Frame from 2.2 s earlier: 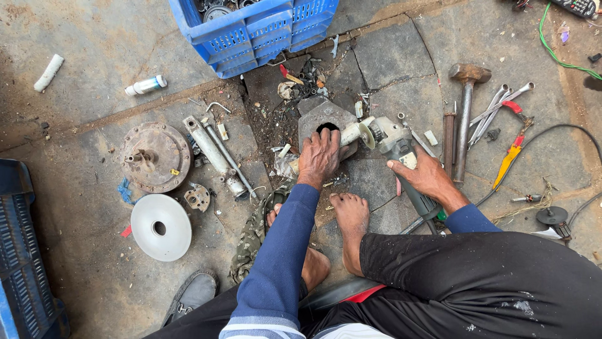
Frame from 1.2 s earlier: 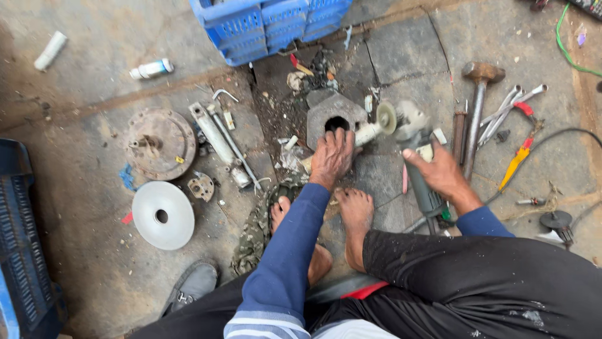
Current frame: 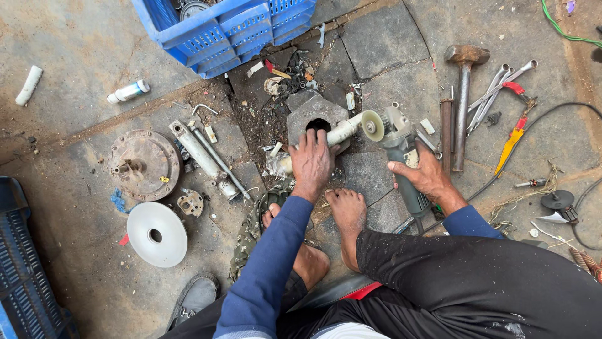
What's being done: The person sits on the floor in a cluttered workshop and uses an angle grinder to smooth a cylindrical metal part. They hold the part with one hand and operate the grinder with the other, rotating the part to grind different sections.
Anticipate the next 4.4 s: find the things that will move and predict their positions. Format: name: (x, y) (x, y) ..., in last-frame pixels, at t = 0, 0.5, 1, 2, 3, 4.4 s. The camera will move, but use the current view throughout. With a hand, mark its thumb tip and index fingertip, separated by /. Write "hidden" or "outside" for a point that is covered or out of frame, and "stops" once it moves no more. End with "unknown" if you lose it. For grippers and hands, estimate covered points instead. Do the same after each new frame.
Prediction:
angle grinder: (402, 153) (401, 156) (400, 154) (395, 139) stops
left hand: (336, 146)/(320, 136) (333, 149)/(314, 137) (335, 140)/(317, 121) (334, 140)/(317, 128) stops
right hand: (389, 165)/(399, 147) (388, 168)/(399, 153) (387, 166)/(406, 141) (382, 151)/(401, 128) (379, 149)/(402, 129) (379, 150)/(405, 131)

